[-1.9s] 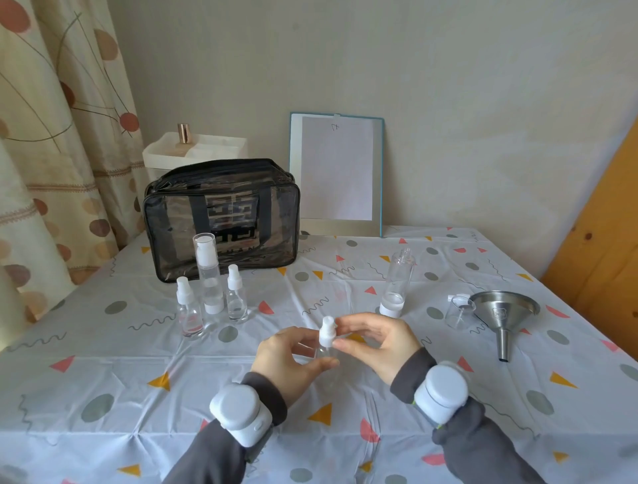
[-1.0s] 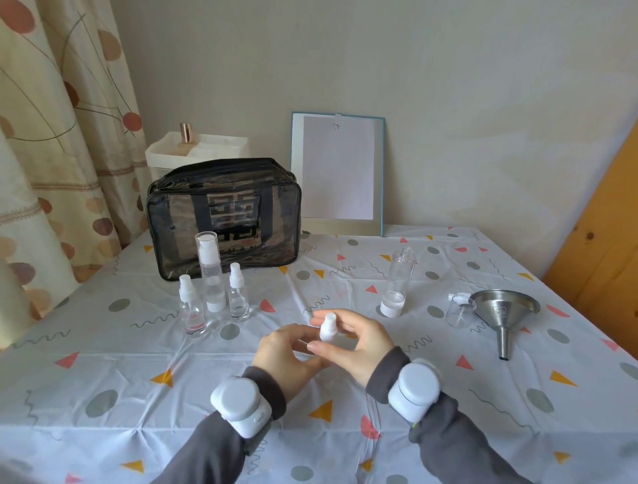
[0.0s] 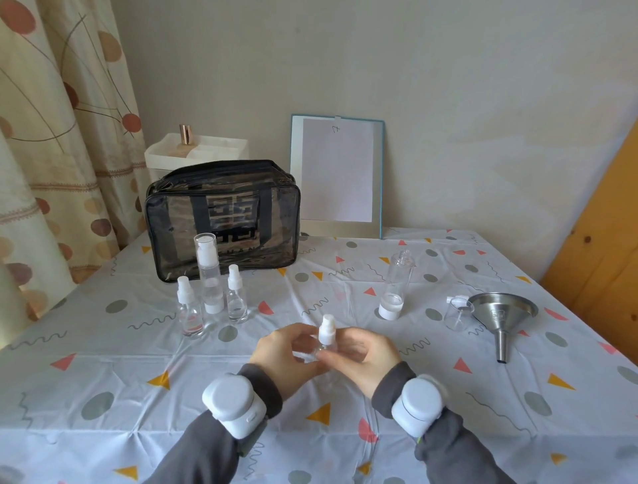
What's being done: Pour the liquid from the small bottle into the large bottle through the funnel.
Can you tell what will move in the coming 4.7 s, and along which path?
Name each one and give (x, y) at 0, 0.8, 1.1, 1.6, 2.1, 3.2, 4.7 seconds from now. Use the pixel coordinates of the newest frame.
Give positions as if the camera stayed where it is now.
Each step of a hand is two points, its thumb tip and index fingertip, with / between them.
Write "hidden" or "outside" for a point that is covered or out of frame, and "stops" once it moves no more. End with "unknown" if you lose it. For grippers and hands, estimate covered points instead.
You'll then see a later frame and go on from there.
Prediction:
small clear bottle: (325, 354) (326, 345) (325, 344) (325, 343) (326, 343) (330, 326) (335, 327)
white spray pump cap: (327, 329) (276, 246) (282, 291) (286, 310) stops
metal funnel: (501, 315) (501, 315) (501, 315) (501, 315) (501, 315) (501, 315) (516, 263)
left hand: (329, 362)/(326, 331) (289, 245)/(287, 246) (293, 289)/(283, 286) (285, 308)/(281, 287) (311, 344)/(333, 306) (353, 344)/(340, 321) (362, 343)/(340, 319)
right hand: (315, 356)/(319, 340) (315, 356)/(321, 339) (315, 356)/(321, 339) (315, 355)/(322, 339) (316, 357)/(322, 339) (422, 333)/(419, 329) (492, 281)/(491, 302)

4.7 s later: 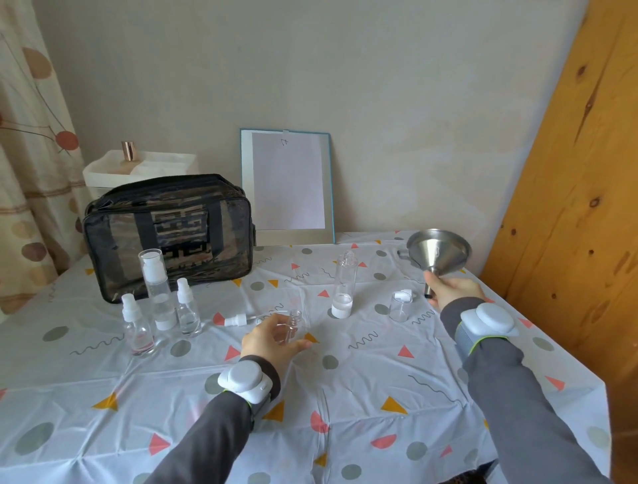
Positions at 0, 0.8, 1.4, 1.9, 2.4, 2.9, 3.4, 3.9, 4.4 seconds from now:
metal funnel: (438, 254) (302, 262) (299, 267) (295, 268) (296, 270) (292, 270) (293, 269) (293, 269) (288, 266)
left hand: (312, 341)/(292, 321) (311, 339)/(294, 322) (308, 339)/(295, 322) (307, 337)/(291, 318) (313, 334)/(301, 303) (300, 313)/(293, 298) (298, 311)/(289, 304) (297, 312)/(294, 302) (298, 305)/(286, 294)
right hand: (423, 272)/(423, 290) (291, 286)/(292, 301) (288, 293)/(289, 297) (287, 302)/(289, 301) (286, 303)/(289, 300) (288, 301)/(286, 301) (289, 302)/(288, 300) (289, 304)/(289, 300) (326, 302)/(327, 291)

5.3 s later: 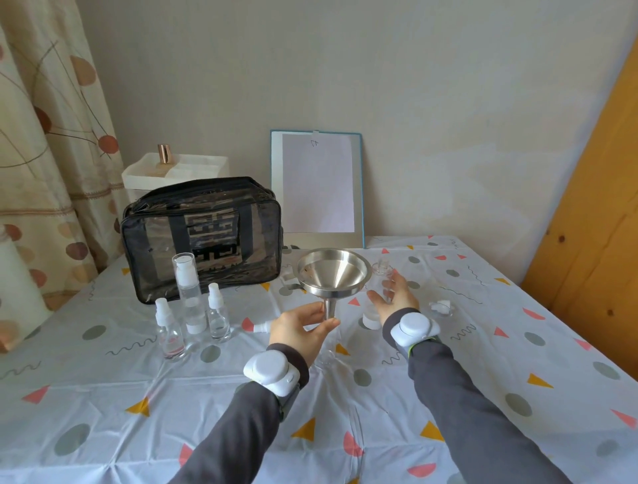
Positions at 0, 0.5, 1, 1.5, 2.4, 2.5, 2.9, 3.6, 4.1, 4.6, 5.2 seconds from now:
tall clear bottle with white base: (378, 294) (394, 264) (398, 253) (395, 253) (400, 247) (400, 247) (402, 245) (401, 243) stops
left hand: (335, 316)/(322, 302) (333, 319)/(333, 310) (335, 321)/(335, 311) (336, 321)/(336, 310) (333, 320)/(329, 308) (333, 321)/(331, 310) (333, 320)/(325, 306) stops
right hand: (368, 293)/(384, 275) (381, 269)/(395, 240) (386, 266)/(387, 228) (386, 267)/(376, 232) (393, 269)/(373, 234) (392, 268)/(372, 233) (395, 268)/(371, 234) (399, 266)/(370, 233) stops

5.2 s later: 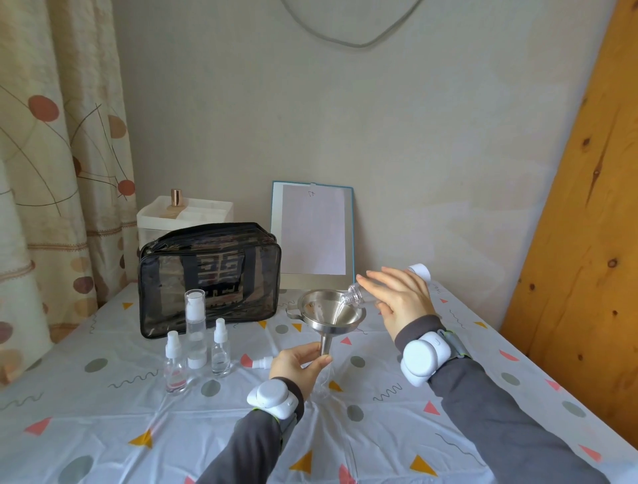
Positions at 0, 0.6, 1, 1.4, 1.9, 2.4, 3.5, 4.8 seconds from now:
tall clear bottle with white base: (387, 284) (383, 284) (383, 282) (382, 282) (380, 281) (367, 280) (356, 268) (390, 315)
right hand: (391, 309)/(362, 279) (388, 311)/(359, 280) (387, 308)/(359, 280) (386, 307)/(358, 280) (389, 295)/(356, 280) (370, 285)/(342, 285) (352, 276)/(337, 287) (375, 315)/(390, 294)

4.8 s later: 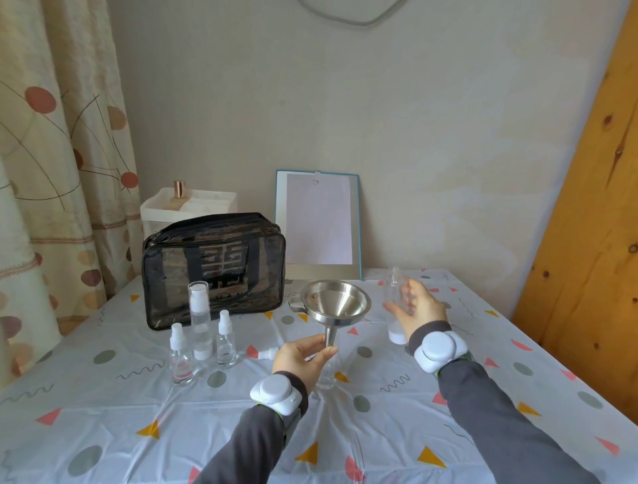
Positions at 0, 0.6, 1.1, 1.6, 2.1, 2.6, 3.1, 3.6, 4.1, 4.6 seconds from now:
small clear bottle: (326, 375) (326, 375) (326, 375) (326, 375) (326, 375) (322, 363) (323, 358) (323, 361) (317, 356) (319, 356)
metal funnel: (335, 304) (334, 305) (335, 305) (335, 304) (336, 305) (334, 303) (340, 295) (336, 300) (362, 280) (475, 321)
tall clear bottle with white base: (397, 305) (379, 324) (379, 328) (382, 323) stops
left hand: (335, 348)/(327, 336) (335, 347)/(327, 335) (334, 347)/(326, 335) (336, 347)/(328, 336) (335, 347)/(340, 339) (342, 364)/(333, 348) (339, 363)/(330, 344) stops
right hand: (382, 305)/(398, 283) (372, 320)/(386, 304) (368, 330)/(385, 315) (340, 346)/(343, 332) (326, 332)/(328, 331) (323, 332)/(327, 333) (326, 327)/(329, 326) (324, 331)/(326, 331) (349, 306)/(347, 310) (459, 342)/(456, 359)

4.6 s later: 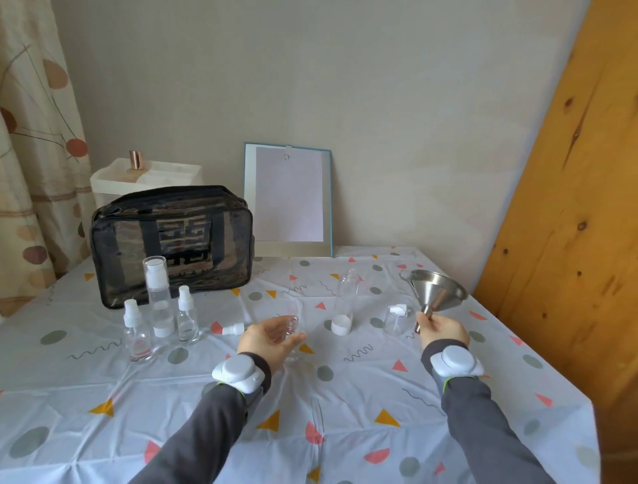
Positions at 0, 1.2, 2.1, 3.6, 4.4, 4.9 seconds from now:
small clear bottle: (284, 329) (286, 330) (291, 333) (292, 341) stops
white spray pump cap: (234, 329) (234, 329) (234, 329) (238, 302) (261, 274) (272, 293)
metal funnel: (436, 292) (430, 320) stops
left hand: (305, 333)/(293, 317) (304, 333)/(290, 316) (293, 337)/(300, 322) (239, 296)/(245, 286) (249, 263)/(261, 260) (265, 277)/(276, 273)
right hand: (420, 313)/(417, 329) (427, 343)/(430, 355) (280, 326)/(291, 314) (278, 331)/(290, 320) stops

